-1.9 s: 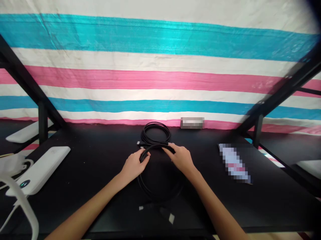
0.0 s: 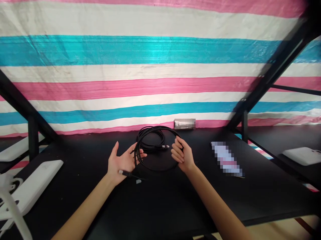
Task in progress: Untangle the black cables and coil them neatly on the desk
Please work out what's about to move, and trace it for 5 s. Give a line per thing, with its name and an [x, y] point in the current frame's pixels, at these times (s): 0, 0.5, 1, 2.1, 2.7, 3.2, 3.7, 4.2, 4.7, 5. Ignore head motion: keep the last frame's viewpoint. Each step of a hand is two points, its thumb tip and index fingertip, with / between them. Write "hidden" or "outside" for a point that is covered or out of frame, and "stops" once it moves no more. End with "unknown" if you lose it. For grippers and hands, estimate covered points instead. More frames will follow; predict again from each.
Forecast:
black cable: [156, 150] [155, 153] [153, 161] [153, 144] [137, 140] [138, 145] [141, 140] [141, 137] [146, 141] [143, 139]
left hand: [120, 141]/[140, 145] [145, 158]/[151, 159] [151, 176]/[159, 180] [140, 154]/[146, 157] [144, 156]/[144, 160] [148, 161]/[150, 161] [146, 158]/[149, 155] [145, 156]/[147, 156] [143, 157]/[146, 162] [146, 158]/[147, 163]
right hand: [176, 136]/[181, 148] [173, 137]/[180, 149] [166, 141]/[172, 150] [165, 142]/[163, 140] [151, 155]/[149, 149] [149, 154]/[149, 156] [151, 154]/[153, 151] [151, 153]/[155, 152] [149, 153]/[150, 155] [151, 152]/[151, 157]

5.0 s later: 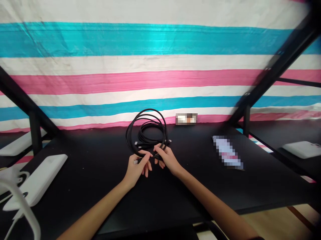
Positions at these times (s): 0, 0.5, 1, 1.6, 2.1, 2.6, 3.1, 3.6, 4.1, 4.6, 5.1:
black cable: [146, 134] [149, 133] [152, 135] [149, 131] [152, 130] stops
left hand: [149, 152]/[151, 157] [146, 152]/[143, 143] [158, 163]/[154, 152] [151, 153]/[146, 145] [148, 150]/[144, 143] [148, 147]/[147, 145] [147, 146]/[146, 140] [149, 149]/[147, 140] [140, 149]/[140, 147] [137, 148]/[141, 153] [138, 148]/[141, 154]
right hand: [155, 146]/[154, 151] [161, 140]/[161, 147] [163, 140]/[164, 147] [157, 143]/[159, 146] [159, 141]/[158, 140] [161, 139]/[161, 134] [162, 138]/[163, 131] [162, 139]/[166, 130] [174, 133]/[172, 132] [175, 136]/[173, 136] [174, 137]/[174, 140]

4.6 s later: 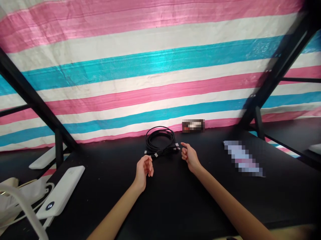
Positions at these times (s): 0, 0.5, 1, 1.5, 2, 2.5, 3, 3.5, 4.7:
left hand: [148, 157]/[151, 161] [148, 157]/[151, 163] [150, 156]/[152, 161] [152, 140]/[145, 136] [150, 141]/[148, 136] [150, 141]/[149, 137] [150, 140]/[148, 137] [150, 137]/[148, 136] [150, 141]/[152, 132]
right hand: [183, 144]/[181, 144] [183, 144]/[183, 147] [182, 144]/[182, 147] [182, 143]/[181, 146] [181, 140]/[180, 144] [166, 136]/[170, 128] [171, 137]/[171, 134] [167, 130]/[167, 131] [170, 134]/[169, 130]

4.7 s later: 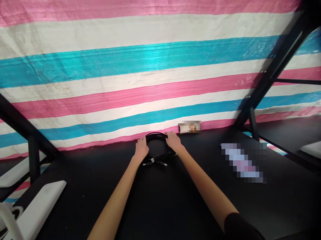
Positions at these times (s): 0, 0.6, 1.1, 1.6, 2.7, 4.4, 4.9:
left hand: [144, 146]/[146, 136] [150, 145]/[146, 136] [150, 142]/[147, 135] [135, 140]/[135, 143] [144, 148]/[140, 150] [138, 146]/[133, 146] [146, 151]/[142, 143]
right hand: [166, 138]/[165, 133] [160, 144]/[160, 133] [160, 141]/[163, 132] [167, 140]/[172, 139] [166, 143]/[173, 142] [173, 141]/[172, 138] [180, 146]/[173, 138]

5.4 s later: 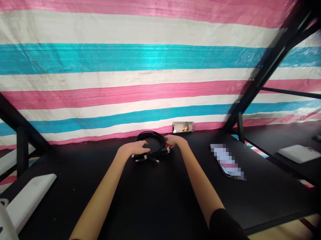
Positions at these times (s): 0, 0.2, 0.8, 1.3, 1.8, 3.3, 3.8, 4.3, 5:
black cable: [150, 145] [151, 144] [124, 153] [122, 154] [102, 154] [96, 152] [74, 126] [109, 111] [159, 137]
coiled black cable bundle: [150, 148] [151, 148] [125, 157] [122, 157] [101, 158] [102, 155] stops
left hand: [150, 151]/[148, 144] [148, 146]/[145, 142] [144, 153]/[138, 151] [140, 157]/[138, 153] [124, 151]/[119, 151] [117, 144]/[113, 148] [77, 124]/[76, 127] [95, 99]/[109, 110] [152, 129]/[152, 135]
right hand: [166, 145]/[161, 145] [165, 145]/[162, 146] [149, 150]/[147, 153] [154, 150]/[152, 144] [153, 149]/[153, 144] [155, 149]/[155, 145] [155, 148]/[154, 144] [144, 126]/[140, 120] [147, 122]/[146, 134]

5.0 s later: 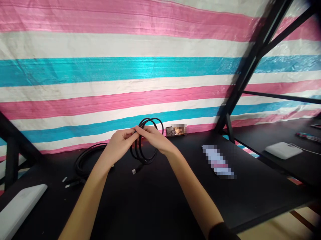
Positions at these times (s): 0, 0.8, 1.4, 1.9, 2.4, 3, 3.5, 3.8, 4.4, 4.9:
black cable: [146, 140] [140, 144] [134, 143] [130, 145] [136, 138] [133, 137] [127, 131] [128, 128] [135, 117] [132, 116]
left hand: [141, 132]/[141, 139] [132, 126]/[133, 139] [128, 132]/[128, 123] [127, 133]/[128, 128] [119, 128]/[122, 126] [110, 125]/[109, 124] [94, 113]/[91, 113] [85, 111]/[82, 111] [58, 107]/[62, 115] [50, 111]/[54, 118]
right hand: [135, 127]/[135, 138] [132, 130]/[133, 136] [132, 137]/[127, 139] [135, 126]/[136, 141] [144, 117]/[137, 123] [146, 117]/[139, 121] [148, 115]/[141, 116] [153, 114]/[146, 113] [210, 102]/[198, 98] [228, 101]/[208, 92]

